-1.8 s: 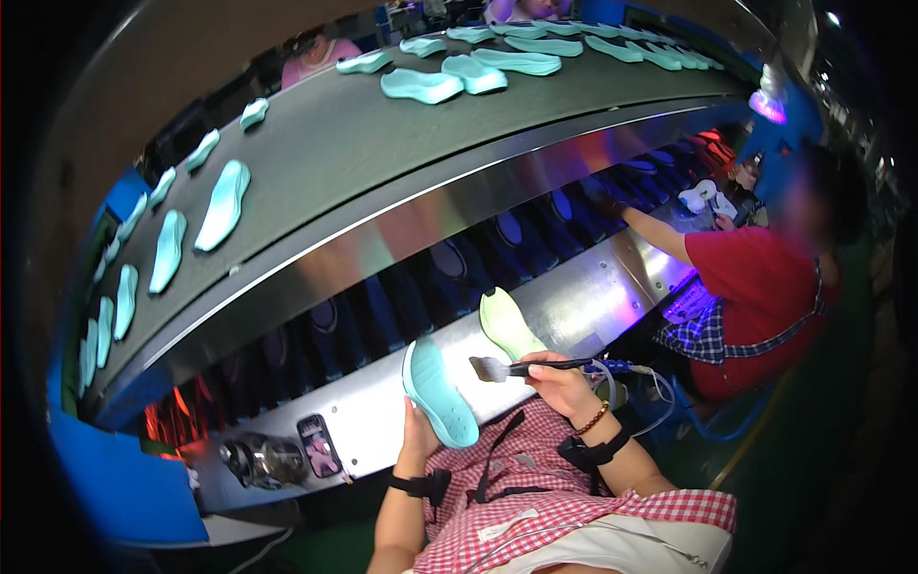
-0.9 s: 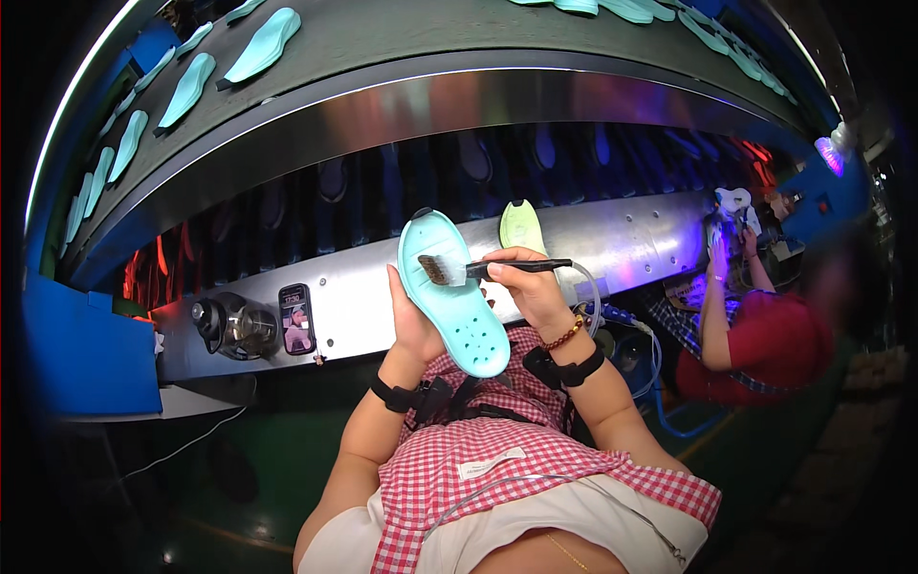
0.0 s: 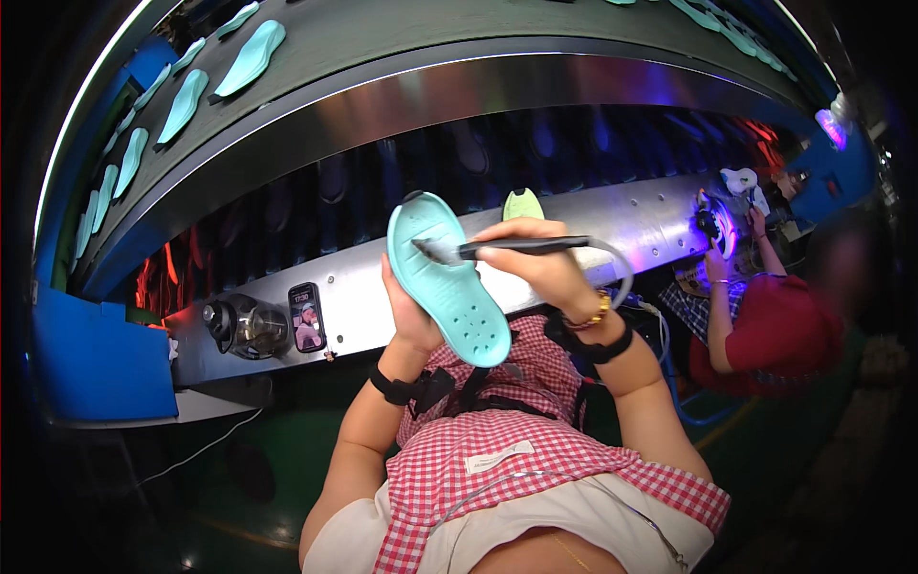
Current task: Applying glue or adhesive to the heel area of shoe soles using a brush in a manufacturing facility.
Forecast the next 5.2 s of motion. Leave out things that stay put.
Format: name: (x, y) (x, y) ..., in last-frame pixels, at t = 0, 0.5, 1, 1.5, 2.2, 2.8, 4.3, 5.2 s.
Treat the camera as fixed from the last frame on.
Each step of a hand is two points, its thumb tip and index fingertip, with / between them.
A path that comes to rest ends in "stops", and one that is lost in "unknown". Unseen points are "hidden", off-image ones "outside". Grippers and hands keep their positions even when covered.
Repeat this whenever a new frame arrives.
black-handled glue brush: (495, 248) (511, 311) (516, 322) (514, 292) (513, 303) (528, 292) (547, 339) (518, 298)
turquoise shoe sole: (446, 280) (409, 271) (383, 267) (387, 259) (418, 262) (428, 217) (433, 305) (432, 293)
left hand: (387, 254)/(446, 238) (344, 273)/(405, 229) (305, 280)/(367, 216) (314, 269)/(366, 214) (338, 302)/(426, 236) (382, 275)/(434, 220) (364, 266)/(438, 250) (355, 274)/(411, 238)
right hand: (485, 264)/(475, 250) (498, 332)/(482, 318) (508, 343)/(496, 324) (501, 312)/(489, 293) (490, 332)/(478, 314) (526, 298)/(513, 285) (553, 353)/(548, 332) (512, 309)/(501, 295)

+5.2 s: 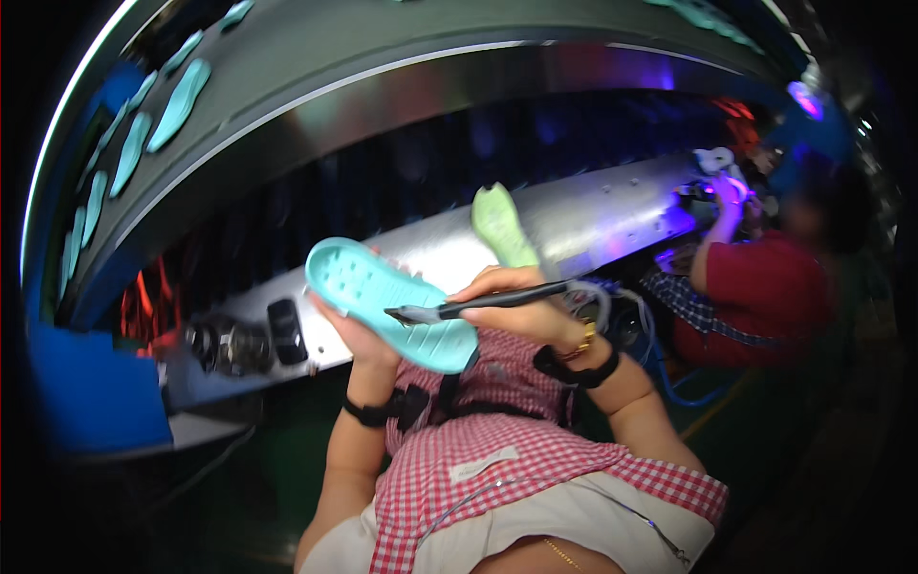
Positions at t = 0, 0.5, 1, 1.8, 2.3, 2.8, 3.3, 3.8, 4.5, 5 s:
black-handled glue brush: (473, 303) (455, 327) (451, 323) (476, 310) (497, 292) (499, 303) (489, 295) (483, 288) (515, 314) (510, 295)
turquoise shoe sole: (390, 306) (391, 317) (386, 318) (403, 308) (386, 287) (367, 272) (400, 239) (404, 217) (465, 284) (438, 280)
left hand: (311, 295)/(363, 252) (321, 305)/(374, 278) (319, 310)/(370, 279) (330, 296)/(393, 261) (299, 286)/(374, 224) (273, 280)/(345, 218) (362, 273)/(408, 234) (352, 253)/(401, 223) (424, 272)/(453, 270) (408, 273)/(434, 267)
right hand: (469, 315)/(456, 301) (444, 343)/(437, 326) (441, 342)/(433, 323) (470, 321)/(463, 308) (494, 304)/(485, 287) (495, 320)/(483, 304) (486, 299)/(476, 285) (480, 299)/(469, 281) (512, 326)/(496, 325) (515, 310)/(494, 299)

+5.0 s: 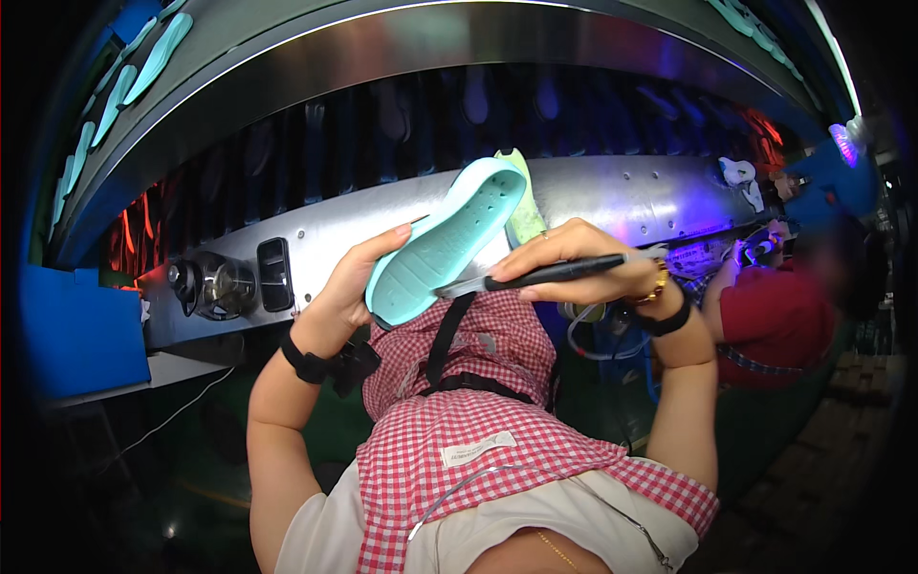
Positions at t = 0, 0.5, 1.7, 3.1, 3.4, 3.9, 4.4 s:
black-handled glue brush: (524, 277) (525, 271) (559, 253) (528, 226) stops
turquoise shoe sole: (445, 243) (447, 230) outside outside stops
left hand: (412, 229)/(442, 226) (419, 231)/(452, 227) outside (323, 42)/(314, 20) (323, 44)/(314, 20) (346, 41)/(340, 14) (345, 47)/(336, 20)
right hand: (527, 295)/(505, 278) (496, 265)/(488, 244) (571, 257)/(561, 248) (533, 223)/(527, 225) (541, 231)/(525, 224) (543, 244)/(534, 237) (537, 241)/(529, 234)

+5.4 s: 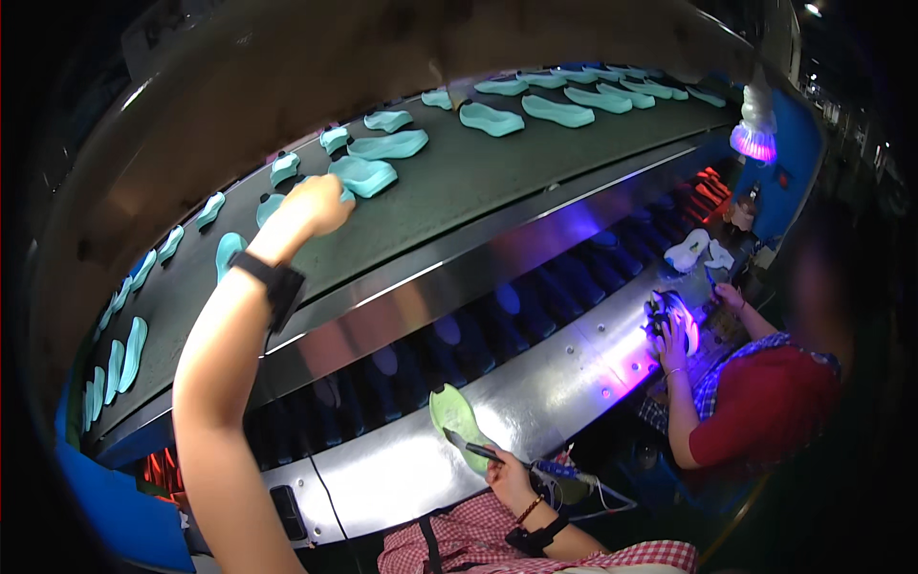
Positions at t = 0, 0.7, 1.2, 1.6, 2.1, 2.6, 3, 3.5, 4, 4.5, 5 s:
black-handled glue brush: (480, 451) (487, 451) (485, 454) (502, 458) (503, 450) (519, 459) (502, 450) (415, 474) (397, 479) (391, 490) (410, 516)
turquoise shoe sole: (270, 211) (270, 211) (270, 211) (270, 211) (330, 212) (301, 296) (320, 455) (380, 514) (394, 499) (375, 507) (348, 490)
turquoise shoe sole: (330, 193) (330, 193) (330, 193) (345, 196) (388, 189) (388, 189) (388, 189) hidden hidden hidden hidden
turquoise shoe sole: (363, 175) (345, 171) (424, 158) (424, 158) (424, 158) (424, 158) (424, 158) hidden hidden hidden hidden
turquoise shoe sole: (387, 145) (397, 144) (475, 144) (475, 144) (475, 144) (475, 144) (475, 144) hidden hidden hidden hidden
left hand: (353, 205)/(334, 198) (404, 164)/(398, 141) (377, 156)/(367, 131) (352, 221)/(344, 213) (350, 249)/(342, 206) (306, 297)/(297, 291) (313, 478)/(358, 455) (341, 486)/(395, 478) (352, 478)/(389, 461) (333, 480)/(380, 466) (302, 478)/(346, 452)
right hand: (497, 449)/(488, 447) (506, 451)/(494, 448) (503, 453)/(492, 451) (519, 456)/(508, 453) (528, 444)/(508, 446) (530, 466)/(527, 452) (511, 456)/(511, 443) (419, 475)/(415, 463) (388, 488)/(387, 475) (385, 502)/(382, 488) (401, 531)/(391, 515)

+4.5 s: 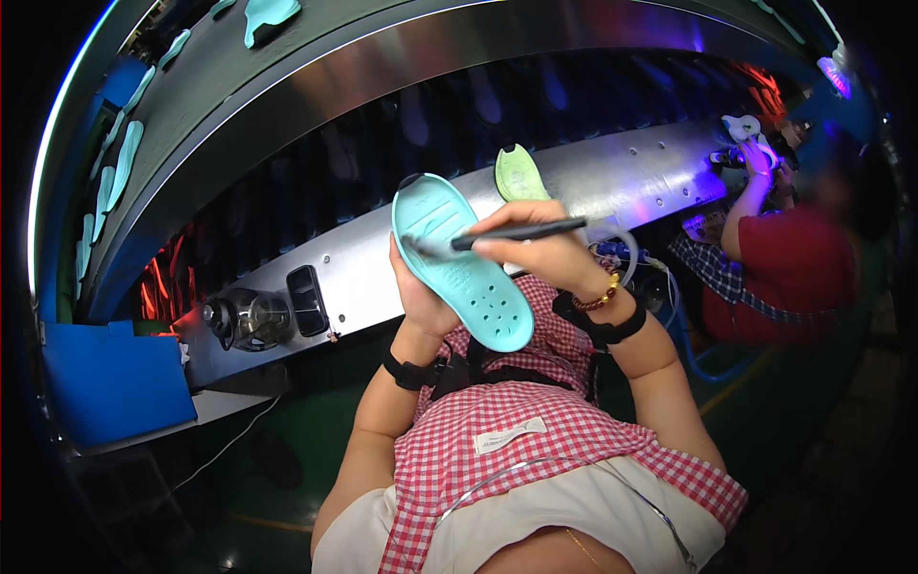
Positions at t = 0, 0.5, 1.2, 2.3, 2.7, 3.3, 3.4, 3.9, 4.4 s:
black-handled glue brush: (491, 237) (520, 267) (520, 272) (555, 303) (573, 282) (526, 252) (501, 254) (503, 308) (515, 255)
turquoise shoe sole: (459, 264) (420, 244) (384, 225) (492, 260) (472, 264) (440, 255) (442, 249) (409, 240) (393, 205)
left hand: (391, 239)/(461, 216) (352, 239)/(418, 198) (297, 251)/(365, 177) (468, 249)/(494, 254) (412, 254)/(454, 259) (383, 231)/(459, 208) (377, 238)/(447, 210) (342, 238)/(418, 184) (317, 224)/(396, 171)
right hand: (483, 253)/(477, 235) (506, 290)/(493, 267) (514, 289)/(501, 271) (560, 315)/(538, 307) (577, 300)/(560, 283) (520, 258)/(513, 242) (498, 266)/(491, 249) (499, 313)/(479, 292) (524, 261)/(506, 245)

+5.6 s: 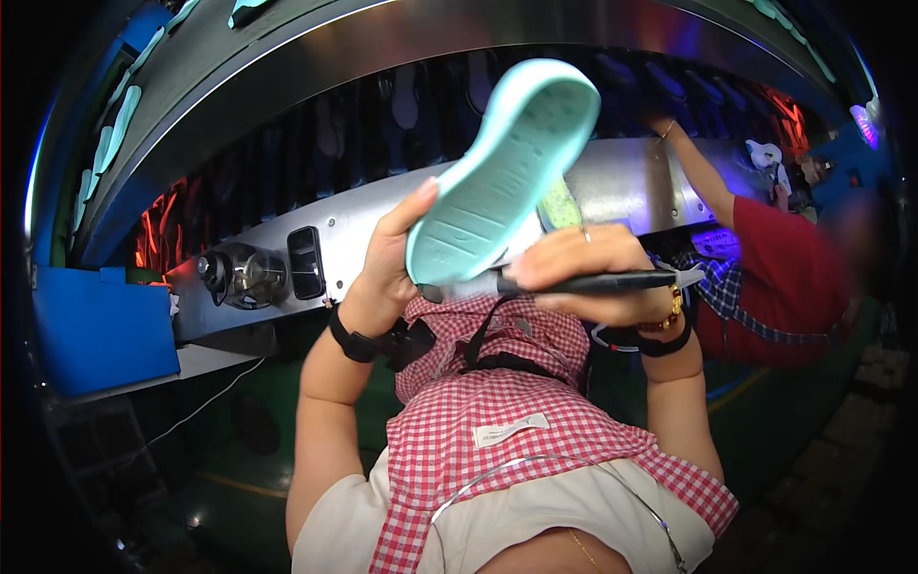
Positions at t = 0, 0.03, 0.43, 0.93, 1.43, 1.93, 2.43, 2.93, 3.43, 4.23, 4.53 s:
black-handled glue brush: (542, 284) (545, 277) (564, 304) (582, 264) (576, 197) (563, 220) (515, 239) (616, 250) (601, 249) (599, 232) (551, 219)
turquoise shoe sole: (499, 175) (512, 188) (513, 249) (485, 237) (489, 217) (449, 186) (444, 168) (473, 139) outside stops
turquoise shoe sole: hidden hidden hidden hidden hidden hidden hidden outside outside (446, 129) (482, 239)
left hand: (428, 181)/(479, 178) (440, 183)/(486, 185) (486, 226)/(504, 234) (456, 221)/(478, 220) (455, 214)/(493, 220) (414, 189)/(447, 183) (423, 182)/(433, 162) (409, 152)/(448, 131) outside (407, 171)/(461, 133) (478, 260)/(501, 224)
right hand: (539, 303)/(524, 285) (539, 293)/(525, 276) (560, 313)/(543, 305) (579, 279)/(564, 262) (568, 200)/(561, 186) (562, 226)/(547, 211) (492, 267)/(468, 249) (612, 238)/(596, 203) (597, 239)/(590, 209) (589, 235)/(602, 182) (522, 255)/(488, 238)

